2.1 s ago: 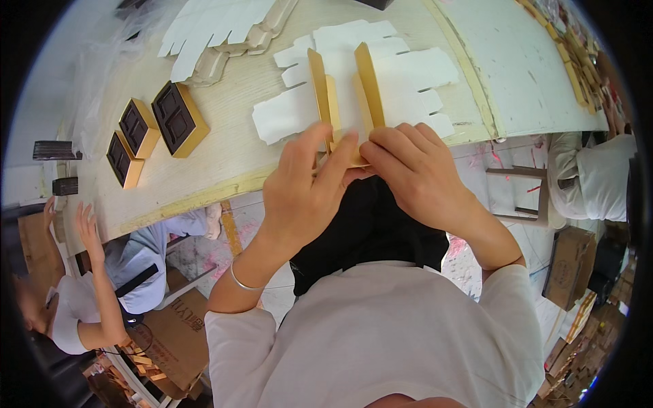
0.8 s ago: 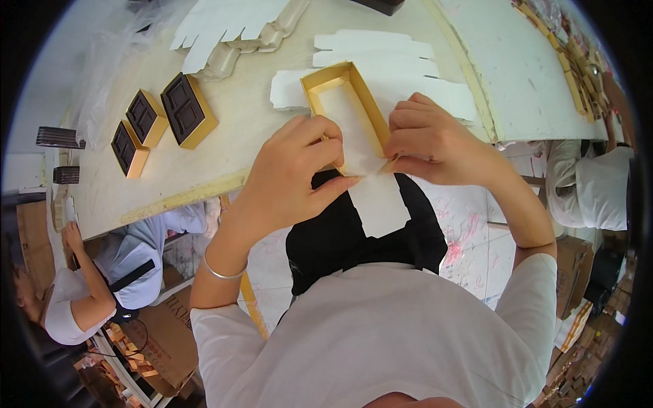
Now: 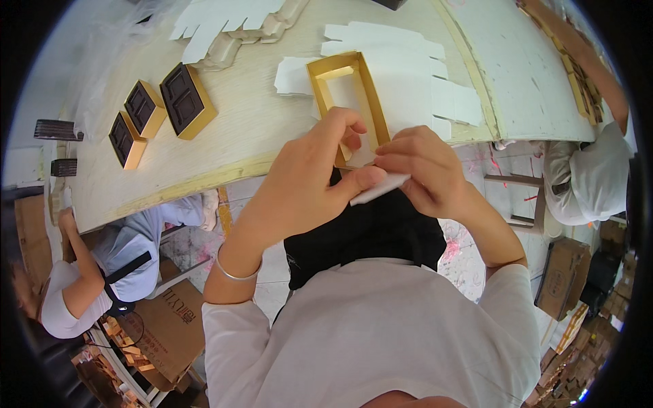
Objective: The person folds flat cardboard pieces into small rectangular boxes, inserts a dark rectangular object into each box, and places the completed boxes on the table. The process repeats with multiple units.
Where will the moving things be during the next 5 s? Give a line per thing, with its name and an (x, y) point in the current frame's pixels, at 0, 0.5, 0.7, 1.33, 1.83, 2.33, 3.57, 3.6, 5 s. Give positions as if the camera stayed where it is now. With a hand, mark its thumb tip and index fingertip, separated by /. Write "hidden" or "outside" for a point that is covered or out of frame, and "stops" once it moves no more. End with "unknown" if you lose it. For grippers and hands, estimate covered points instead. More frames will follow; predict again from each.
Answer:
gold and white folding cardboard box: (349, 112) (343, 104) (340, 103) (342, 101) (359, 111) (375, 88) (376, 117) (375, 117) (372, 137)
dark plastic insert tray: hidden hidden hidden hidden outside outside (391, 93) (389, 92) (379, 106)
left hand: (377, 168)/(357, 138) (353, 158)/(332, 131) (357, 159)/(338, 120) (358, 161)/(343, 153) (317, 71)/(326, 51) (338, 92)/(334, 58) (352, 133)/(356, 69) (349, 132)/(355, 69) (370, 154)/(374, 71)
right hand: (389, 179)/(380, 162) (385, 153)/(369, 122) (384, 154)/(361, 123) (378, 158)/(376, 154) (391, 106)/(383, 82) outside (417, 54)/(426, 68) (416, 56)/(424, 67) (421, 174)/(403, 109)

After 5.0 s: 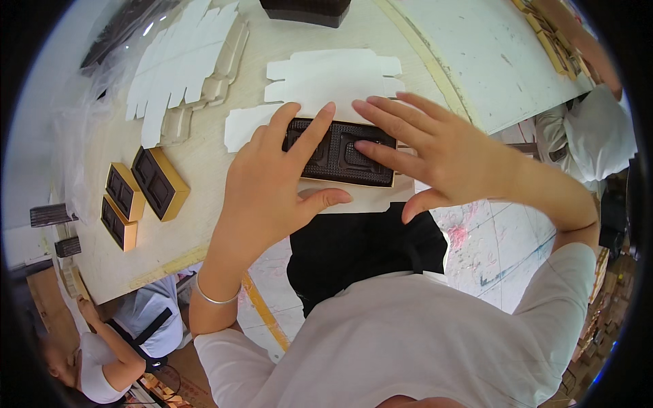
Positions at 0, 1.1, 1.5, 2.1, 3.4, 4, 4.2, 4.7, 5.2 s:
gold and white folding cardboard box: (335, 102) (337, 136) (337, 125) (329, 107) (326, 166) (323, 167) (329, 181) (335, 172) (325, 171)
left hand: (345, 197)/(328, 109) (341, 213)/(325, 182) (325, 150)/(316, 143) (326, 135)/(312, 132) (340, 231)/(334, 220) (290, 171)/(286, 129) (290, 190)/(318, 152) (331, 260)/(332, 217) (345, 219)/(338, 216)
right hand: (400, 204)/(368, 142) (411, 181)/(404, 162) (376, 144)/(375, 131) (357, 126)/(360, 121) (363, 210)/(368, 202) (360, 191)/(363, 187) (382, 185)/(385, 180) (379, 212)/(383, 205) (384, 222)/(365, 213)

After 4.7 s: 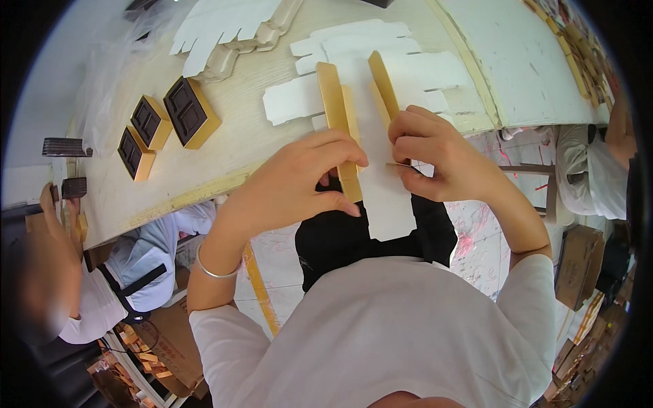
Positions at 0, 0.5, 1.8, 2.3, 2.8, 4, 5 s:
gold and white folding cardboard box: (369, 128) (360, 124) (348, 123) (371, 119) (357, 130) (332, 115) (336, 113)
left hand: (352, 210)/(362, 166) (372, 173)/(366, 168) (351, 180)/(339, 172) (346, 162)/(341, 148) (338, 193)/(347, 172) (347, 159)/(333, 139) (307, 154)/(299, 87)
right hand: (405, 174)/(411, 165) (409, 183)/(395, 163) (381, 177)/(373, 160) (374, 161)/(382, 155) (411, 170)/(396, 154) (363, 170)/(365, 151) (402, 132)/(379, 107)

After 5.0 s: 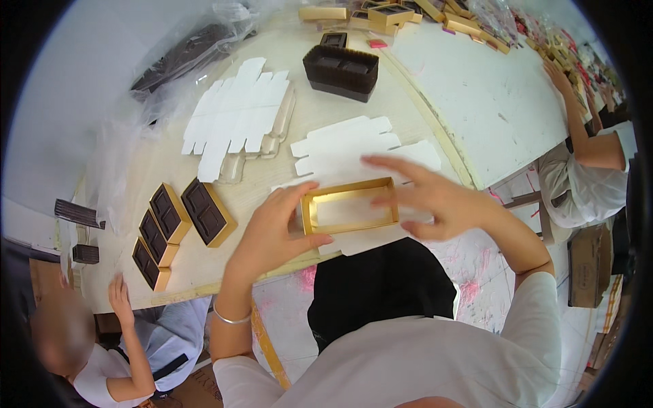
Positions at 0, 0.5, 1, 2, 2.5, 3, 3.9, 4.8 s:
gold and white folding cardboard box: (349, 206) (358, 204) (350, 211) (357, 233) (337, 232) (340, 233) hidden hidden
dark plastic insert tray: (341, 61) (341, 56) (379, 209) (364, 212) (349, 215) (351, 217) hidden hidden
gold box with dark insert: (208, 212) (208, 212) (208, 212) (208, 212) (208, 212) (208, 212) (208, 212) (181, 244)
gold box with dark insert: (157, 238) (157, 238) (157, 238) (157, 238) (157, 238) (157, 238) (157, 238) (166, 248)
left hand: (330, 245)/(315, 187) (334, 242)/(319, 187) (338, 240)/(325, 177) (323, 241)/(328, 184) (330, 239)/(317, 182) (335, 246)/(328, 196) (279, 246)/(247, 217) (171, 260)/(148, 254)
right hand: (405, 212)/(383, 196) (367, 68)/(365, 56) (418, 173)/(406, 181) (410, 237)/(396, 200) (382, 217)/(365, 200) (373, 254)/(366, 210) (401, 159)/(385, 135) (201, 266)/(196, 222)

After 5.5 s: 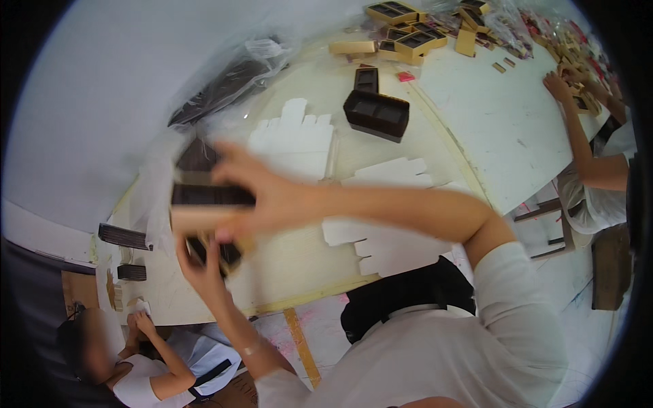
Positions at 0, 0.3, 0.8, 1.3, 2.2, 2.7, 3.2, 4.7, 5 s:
gold and white folding cardboard box: (393, 224) (393, 224) (393, 220) (391, 222) (388, 208) (388, 204) (399, 254) (387, 235) (390, 238)
left hand: (210, 237)/(183, 224) outside (391, 287)/(386, 261) (396, 276)/(387, 262) (390, 252)/(388, 241) (404, 261)/(385, 245) (392, 237)/(392, 213) (377, 264)/(386, 248) (382, 281)/(384, 265)
right hand: (224, 242)/(214, 185) outside (435, 270)/(426, 246) (436, 258)/(433, 248) (428, 236)/(421, 230) (431, 235)/(429, 232) (434, 281)/(428, 276) (410, 266)/(409, 260) (411, 261)/(415, 258)

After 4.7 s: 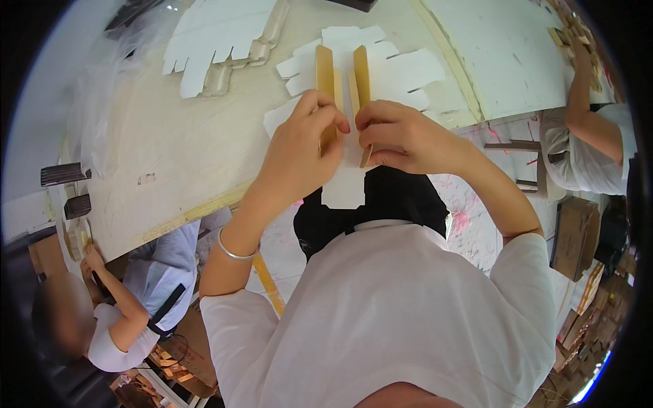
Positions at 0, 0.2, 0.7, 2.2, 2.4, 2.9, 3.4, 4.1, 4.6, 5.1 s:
gold and white folding cardboard box: (344, 117) (348, 120) (338, 112) (376, 156) (363, 159) (346, 131) (339, 116) (329, 113) (333, 114) (338, 124)
left hand: (330, 150)/(342, 129) (336, 173)/(338, 150) (354, 153)/(342, 150) (341, 152)/(333, 127) (352, 149)/(343, 120) (337, 181)/(334, 148) (354, 165)/(350, 160) (352, 152)/(339, 134) (354, 175)/(344, 161) (319, 92)/(322, 77)
right hand: (372, 156)/(372, 147) (375, 151)/(380, 146) (386, 174)/(361, 146) (390, 145)/(374, 123) (405, 129)/(385, 109) (392, 160)/(377, 145) (376, 158)/(362, 143) (364, 158)/(358, 146) (370, 162)/(367, 159) (370, 166)/(375, 164)

